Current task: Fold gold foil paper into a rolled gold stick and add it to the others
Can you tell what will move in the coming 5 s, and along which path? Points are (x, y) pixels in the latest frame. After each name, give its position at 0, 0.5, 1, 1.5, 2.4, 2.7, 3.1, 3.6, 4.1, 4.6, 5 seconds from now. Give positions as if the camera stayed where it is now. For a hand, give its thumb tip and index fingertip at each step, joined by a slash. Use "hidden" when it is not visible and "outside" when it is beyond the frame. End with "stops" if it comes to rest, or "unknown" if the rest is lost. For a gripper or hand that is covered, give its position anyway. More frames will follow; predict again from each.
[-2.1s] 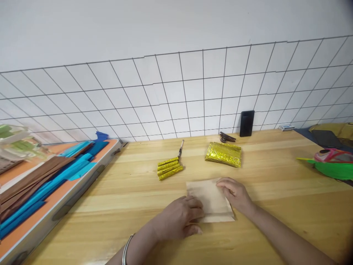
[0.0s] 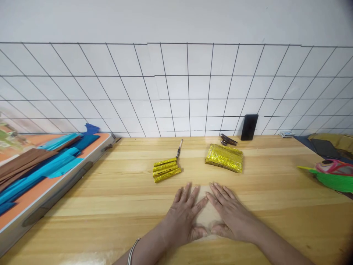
gold foil paper sheet with tan backing: (206, 213) (207, 214) (206, 214) hidden hidden hidden (207, 218) (207, 213) (206, 199) (205, 194) (203, 199)
left hand: (206, 236)/(208, 199) (205, 239)/(208, 198) (204, 244)/(207, 199) unknown

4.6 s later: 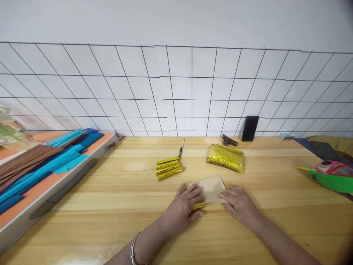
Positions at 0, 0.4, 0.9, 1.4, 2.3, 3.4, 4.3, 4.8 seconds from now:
gold foil paper sheet with tan backing: (207, 192) (206, 197) (205, 199) (203, 196) (204, 198) (203, 200) stops
left hand: (203, 214)/(207, 200) (202, 216)/(208, 215) (198, 217)/(208, 212) (192, 195)/(192, 200) (186, 195)/(185, 198) (187, 194)/(186, 189) unknown
right hand: (226, 201)/(219, 199) (220, 213)/(214, 210) (222, 221)/(210, 202) (218, 203)/(213, 204) (217, 198)/(216, 193) (217, 200)/(224, 204) (216, 201)/(224, 204) (219, 198)/(217, 188)

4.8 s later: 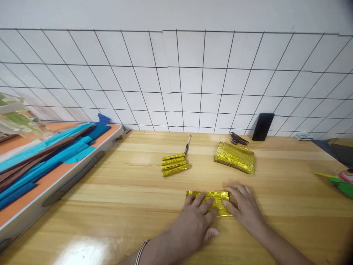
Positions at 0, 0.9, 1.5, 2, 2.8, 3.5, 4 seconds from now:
left hand: (220, 232)/(220, 211) (198, 198)/(199, 200) (202, 201)/(202, 202) (202, 202)/(200, 204) (204, 199)/(199, 182) (201, 193)/(196, 185) (203, 195)/(199, 188)
right hand: (227, 201)/(225, 190) (227, 200)/(226, 187) (227, 202)/(226, 194) (228, 202)/(225, 197) (231, 200)/(231, 204) (233, 197)/(237, 207) (234, 195)/(234, 203)

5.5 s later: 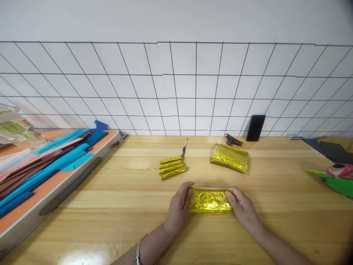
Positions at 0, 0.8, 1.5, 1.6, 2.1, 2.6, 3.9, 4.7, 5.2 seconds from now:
gold foil paper sheet with tan backing: (211, 200) (208, 206) (207, 205) (207, 205) (206, 205) (206, 209) (206, 210) (206, 209) (207, 207)
left hand: (190, 191)/(193, 185) (188, 198)/(192, 197) (215, 235)/(220, 209) unknown
right hand: (228, 194)/(227, 199) (224, 198)/(226, 202) (224, 197)/(226, 200) (225, 196)/(225, 198) (208, 235)/(204, 203) (209, 239)/(206, 205) (230, 245)/(218, 219) (236, 242)/(226, 220) (235, 242)/(225, 220)

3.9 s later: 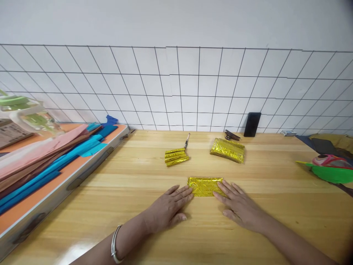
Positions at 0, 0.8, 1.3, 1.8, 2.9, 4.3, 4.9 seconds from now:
left hand: (186, 219)/(195, 196) (195, 200)/(191, 200) (209, 195)/(219, 187) (212, 194)/(220, 182) (201, 202)/(205, 180) (194, 197)/(201, 191) (194, 195)/(198, 192)
right hand: (225, 213)/(216, 195) (230, 211)/(222, 196) (229, 210)/(222, 196) (196, 191)/(193, 177) (206, 203)/(205, 179) (214, 198)/(213, 177) (221, 192)/(211, 188)

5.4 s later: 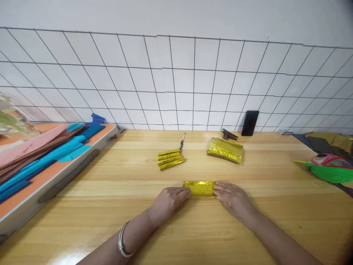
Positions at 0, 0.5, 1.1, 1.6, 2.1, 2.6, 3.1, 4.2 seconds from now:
gold foil paper sheet with tan backing: (202, 188) (203, 192) (204, 192) (203, 200) (203, 198) (203, 198) (208, 192) (205, 194)
left hand: (187, 198)/(192, 195) (198, 199)/(203, 197) (194, 195)/(197, 196) (186, 187)/(183, 194) (185, 183)/(184, 193) (186, 183)/(185, 192) (191, 189)/(192, 190) (185, 183)/(185, 180)
right hand: (220, 196)/(212, 194) (211, 199)/(206, 198) (218, 196)/(212, 195) (222, 193)/(220, 196) (223, 189)/(220, 195) (223, 189)/(220, 195) (226, 184)/(222, 189) (224, 187)/(221, 192)

